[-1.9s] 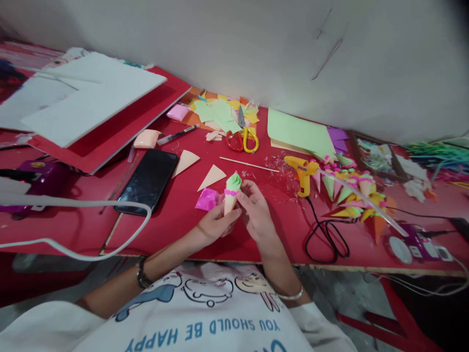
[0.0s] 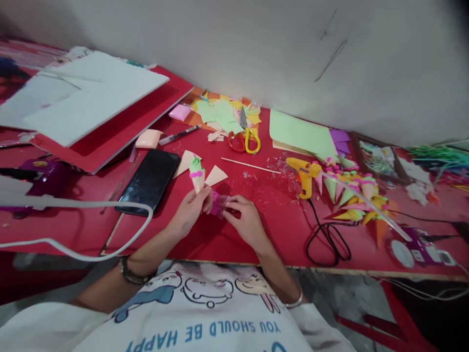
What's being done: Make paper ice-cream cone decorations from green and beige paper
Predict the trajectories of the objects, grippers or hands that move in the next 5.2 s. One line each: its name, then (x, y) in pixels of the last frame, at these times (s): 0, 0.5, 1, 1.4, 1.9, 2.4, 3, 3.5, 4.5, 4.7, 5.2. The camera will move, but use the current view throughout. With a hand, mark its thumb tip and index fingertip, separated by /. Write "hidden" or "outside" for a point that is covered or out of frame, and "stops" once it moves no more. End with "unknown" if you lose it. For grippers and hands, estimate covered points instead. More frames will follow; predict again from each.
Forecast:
beige paper ice-cream cone with green top and pink trim: (196, 174) (204, 179) (210, 182) (215, 186) stops
clear plastic bag of magenta clay: (218, 204) (220, 205) (220, 211) (219, 215) (223, 211) stops
small piece of magenta clay: hidden hidden hidden hidden (241, 201) (244, 203) (241, 203) (249, 194) (255, 194) (253, 195) (256, 191)
left hand: (211, 189)/(208, 202) (218, 190)/(215, 208) (221, 196)/(216, 210) (223, 200)/(218, 209) stops
right hand: (224, 213)/(219, 207) (227, 212)/(219, 214) (220, 220)/(218, 216) (222, 221)/(218, 220) (248, 199)/(240, 200) (241, 209)/(244, 203) (246, 203)/(245, 198) (250, 198)/(254, 197) (251, 195)/(254, 192) (252, 193)/(249, 195) (256, 192)/(253, 187)

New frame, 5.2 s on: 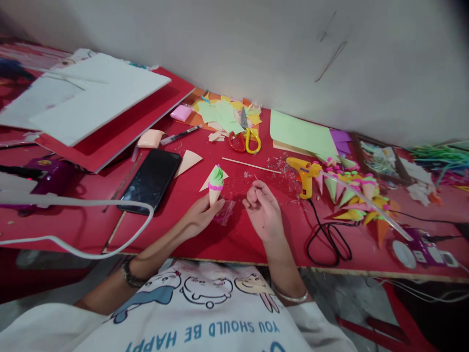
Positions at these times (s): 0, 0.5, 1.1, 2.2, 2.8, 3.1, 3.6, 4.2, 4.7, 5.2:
beige paper ice-cream cone with green top and pink trim: (215, 187) (216, 187) (215, 187) (214, 188) (219, 181) (220, 169) (223, 175) (225, 175) stops
small piece of magenta clay: (256, 190) hidden hidden hidden (249, 193) (244, 189) (234, 173) (221, 173) (223, 176) (224, 178)
left hand: (223, 200)/(219, 209) (223, 201)/(220, 209) (223, 201)/(218, 210) (231, 208)/(232, 208) (234, 201)/(230, 186) (233, 188)/(229, 179) (233, 193)/(231, 178) (232, 194)/(231, 182) (226, 195)/(226, 185) (227, 196)/(223, 190)
right hand: (256, 191)/(254, 187) (252, 194)/(247, 178) (255, 192)/(250, 185) (246, 197)/(248, 194) (251, 192)/(246, 191) (249, 191)/(247, 186) (238, 174)/(234, 169) (226, 176)/(223, 171) (227, 177)/(232, 160) (227, 179)/(233, 164)

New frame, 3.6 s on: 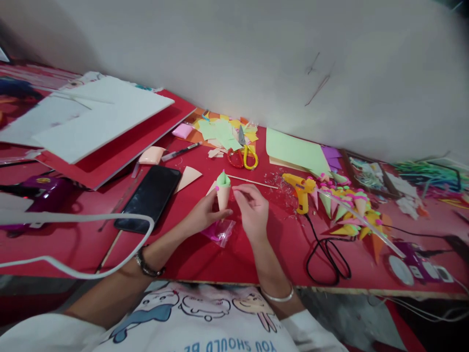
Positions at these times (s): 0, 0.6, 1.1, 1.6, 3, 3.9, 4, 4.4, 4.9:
beige paper ice-cream cone with green top and pink trim: (223, 192) (225, 192) (225, 193) (227, 195) (211, 199) (211, 198) (209, 197) (206, 196) (209, 199)
small piece of magenta clay: (234, 191) (221, 191) (223, 194) (225, 196) hidden hidden hidden hidden hidden
left hand: (232, 210)/(230, 194) (231, 211)/(230, 198) (226, 211)/(225, 201) (226, 212)/(222, 206) (220, 212)/(217, 219) (220, 209)/(219, 217) (218, 207)/(217, 215) (216, 208)/(217, 218) (218, 211)/(217, 220)
right hand: (238, 192)/(234, 187) (226, 194)/(223, 189) (227, 195)/(233, 178) (228, 197)/(233, 182) (235, 241)/(229, 234) (213, 257)/(217, 243) (212, 257)/(215, 238) (217, 246)/(213, 235) (218, 250)/(216, 241)

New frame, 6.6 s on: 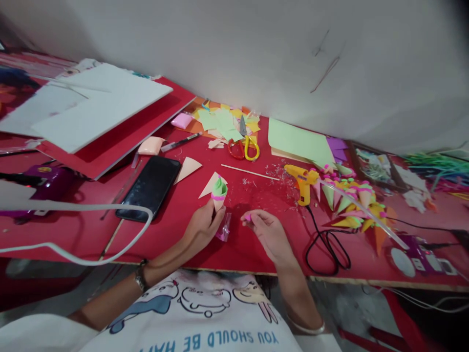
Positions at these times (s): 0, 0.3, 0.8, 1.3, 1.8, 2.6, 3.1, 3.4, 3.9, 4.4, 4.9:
beige paper ice-cream cone with green top and pink trim: (218, 196) (219, 196) (216, 193) (216, 193) (216, 193) (215, 188) (225, 164) (223, 167) (230, 178) (227, 181) (228, 182)
small piece of magenta clay: (248, 217) (251, 204) (247, 198) (246, 199) (246, 200) hidden hidden (245, 181) (243, 183) (240, 185) (237, 186)
left hand: (223, 208)/(217, 217) (223, 209)/(219, 216) (220, 207)/(217, 212) (220, 207)/(218, 213) (220, 207)/(218, 212) (223, 203)/(221, 209) (232, 181)/(230, 186) (231, 183)/(228, 187) (237, 193)/(231, 193) (235, 194)/(231, 182) (234, 192)/(233, 175)
right hand: (252, 216)/(248, 217) (252, 205)/(253, 205) (248, 199)/(247, 192) (251, 196)/(251, 204) (249, 197)/(245, 195) (248, 193)/(246, 190) (242, 183)/(238, 181) (245, 179)/(241, 183) (252, 177)/(250, 183) (242, 187)/(242, 188) (238, 187)/(237, 183)

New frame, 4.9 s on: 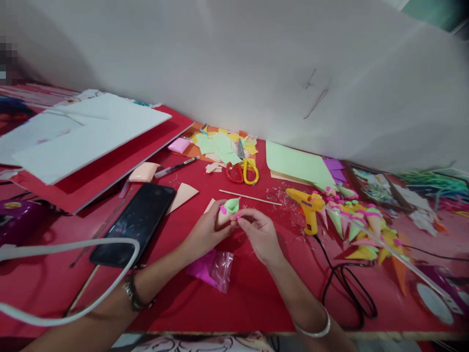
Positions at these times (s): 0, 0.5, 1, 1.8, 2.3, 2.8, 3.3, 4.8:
left hand: (234, 224)/(233, 204) (233, 223)/(233, 207) (234, 224)/(234, 213) (236, 227)/(236, 207) (236, 227)/(238, 211) (237, 226)/(239, 211) (229, 215)/(228, 202) unknown
right hand: (239, 219)/(237, 213) (239, 219)/(239, 213) (238, 220)/(239, 215) (240, 220)/(242, 217) (239, 218)/(243, 206) (240, 217)/(243, 206) (237, 253)/(236, 240) (240, 224)/(240, 220)

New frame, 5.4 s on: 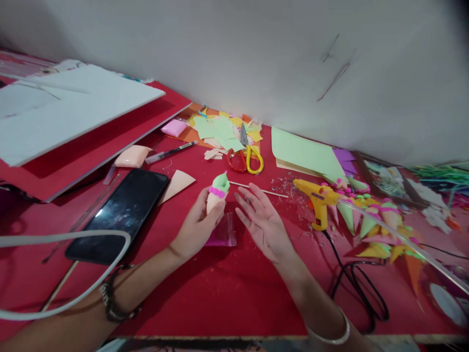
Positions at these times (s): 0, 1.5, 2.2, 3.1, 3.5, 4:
right hand: (252, 214)/(254, 185) (222, 244)/(217, 241) (223, 244)/(221, 241) (227, 235)/(224, 235) (225, 237)/(226, 235) (230, 229)/(232, 230)

